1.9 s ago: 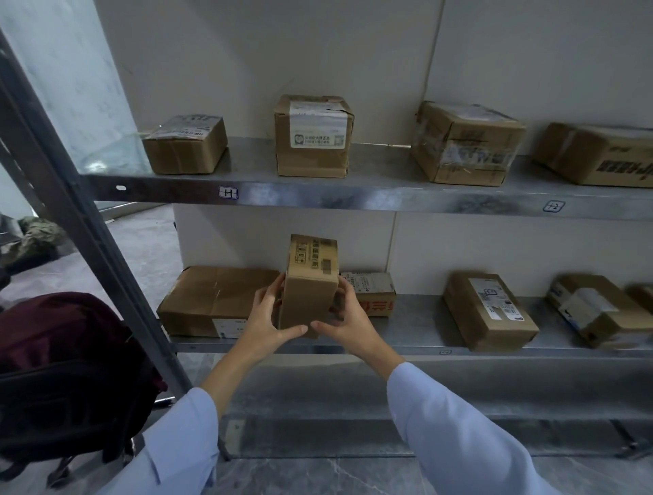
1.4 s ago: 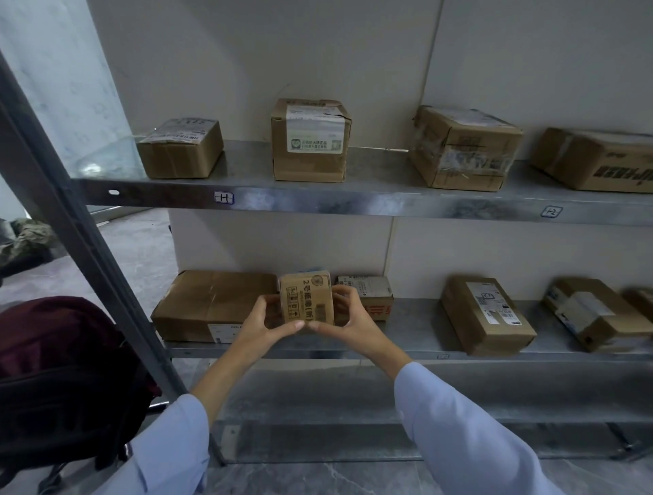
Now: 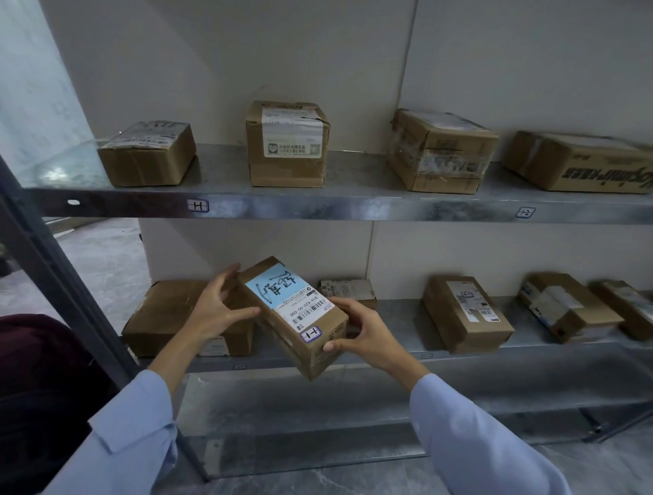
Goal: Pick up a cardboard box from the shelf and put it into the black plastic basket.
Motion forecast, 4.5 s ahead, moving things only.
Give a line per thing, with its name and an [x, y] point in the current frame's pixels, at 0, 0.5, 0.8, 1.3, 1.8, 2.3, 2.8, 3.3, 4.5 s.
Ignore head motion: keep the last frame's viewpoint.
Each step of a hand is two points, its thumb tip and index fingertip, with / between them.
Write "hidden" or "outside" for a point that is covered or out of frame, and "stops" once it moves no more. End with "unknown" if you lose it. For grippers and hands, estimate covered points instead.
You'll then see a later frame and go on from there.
small narrow cardboard box with blue note: [294, 316] [276, 299] [270, 297] [300, 306] [300, 318] [296, 303] [301, 299] [369, 308] hidden
left hand: [263, 312]/[242, 265] [238, 309]/[218, 281] [236, 316]/[216, 281] [238, 334]/[234, 292] [259, 359]/[254, 300] [271, 355]/[265, 305] [284, 345]/[279, 301] [351, 357]/[345, 304] unknown
right hand: [324, 347]/[328, 301] [333, 315]/[341, 292] [333, 299]/[332, 281] [328, 321]/[350, 281] [328, 328]/[347, 280] [319, 315]/[353, 266] [328, 316]/[331, 293] [384, 330]/[392, 310] unknown

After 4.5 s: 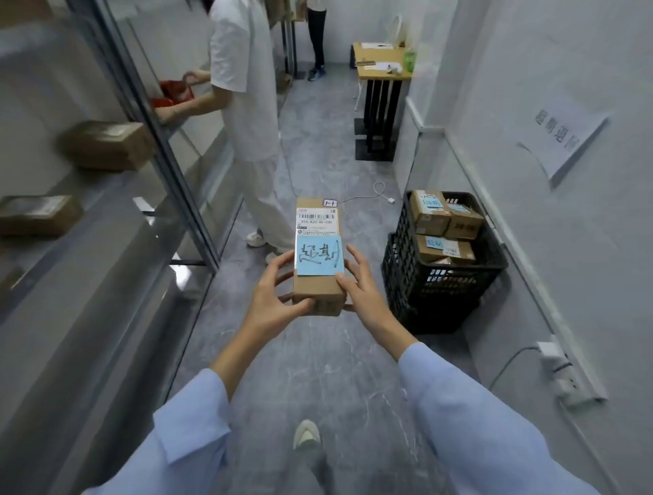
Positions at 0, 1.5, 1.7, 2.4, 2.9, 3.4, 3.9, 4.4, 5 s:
small narrow cardboard box with blue note: [318, 256] [445, 215] [438, 223] [434, 231] [438, 203] hidden hidden hidden hidden
left hand: [315, 299]/[296, 253] [435, 213]/[423, 203] [430, 218]/[418, 208] [420, 220]/[408, 213] [377, 199]/[361, 188] [255, 229]/[214, 224] outside unknown
right hand: [337, 271]/[344, 246] [452, 226]/[453, 222] [445, 237]/[446, 233] [440, 244]/[439, 238] [394, 201]/[389, 194] [274, 216]/[254, 197] [24, 339]/outside outside unknown

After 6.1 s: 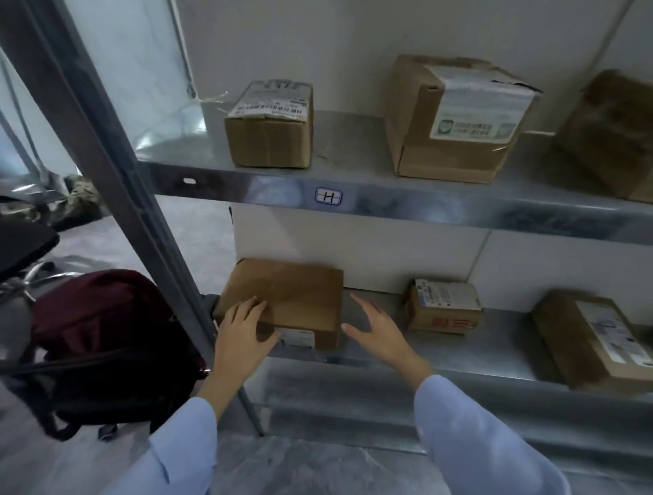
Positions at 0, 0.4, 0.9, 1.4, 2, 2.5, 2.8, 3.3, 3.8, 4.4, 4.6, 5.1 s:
wide flat cardboard box with blue note and red sticker: [284, 301] [308, 305] [309, 305] [316, 289] [320, 280] [317, 290] [318, 287] [316, 278] [361, 282] [558, 365] outside hidden
left hand: [280, 329]/[264, 311] [295, 329]/[283, 302] [281, 321]/[255, 284] [276, 311]/[249, 271] [275, 309]/[250, 267] [274, 316]/[246, 270] [272, 319]/[250, 276] [270, 323]/[250, 276] [314, 315]/[295, 265] [487, 380]/[485, 314] [619, 478]/[617, 395] outside
right hand: [343, 323]/[352, 292] [350, 319]/[364, 290] [350, 321]/[363, 290] [355, 316]/[378, 277] [350, 312]/[378, 272] [354, 315]/[382, 275] [357, 321]/[382, 282] [359, 326]/[381, 288] [399, 336]/[437, 288] [624, 464]/outside outside unknown

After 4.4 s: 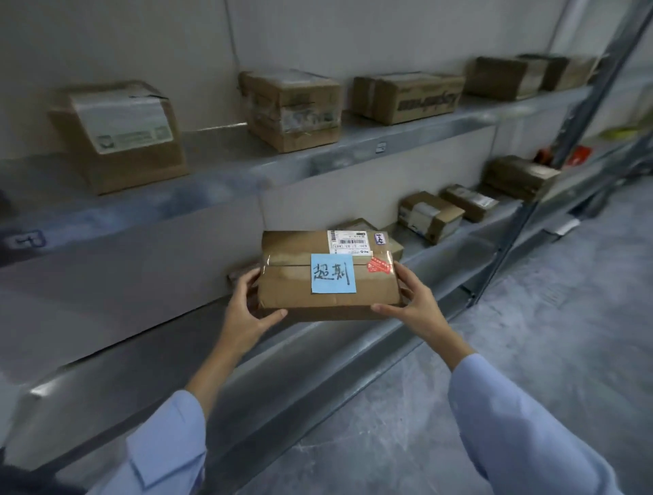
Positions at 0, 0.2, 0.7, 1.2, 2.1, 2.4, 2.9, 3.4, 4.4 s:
wide flat cardboard box with blue note and red sticker: [329, 275] [419, 286] outside outside outside outside outside outside outside
left hand: [287, 313]/[264, 269] [373, 317]/[352, 271] outside/[640, 326] outside outside outside outside outside outside
right hand: [371, 308]/[390, 262] [464, 324]/[484, 279] outside outside outside outside outside outside outside

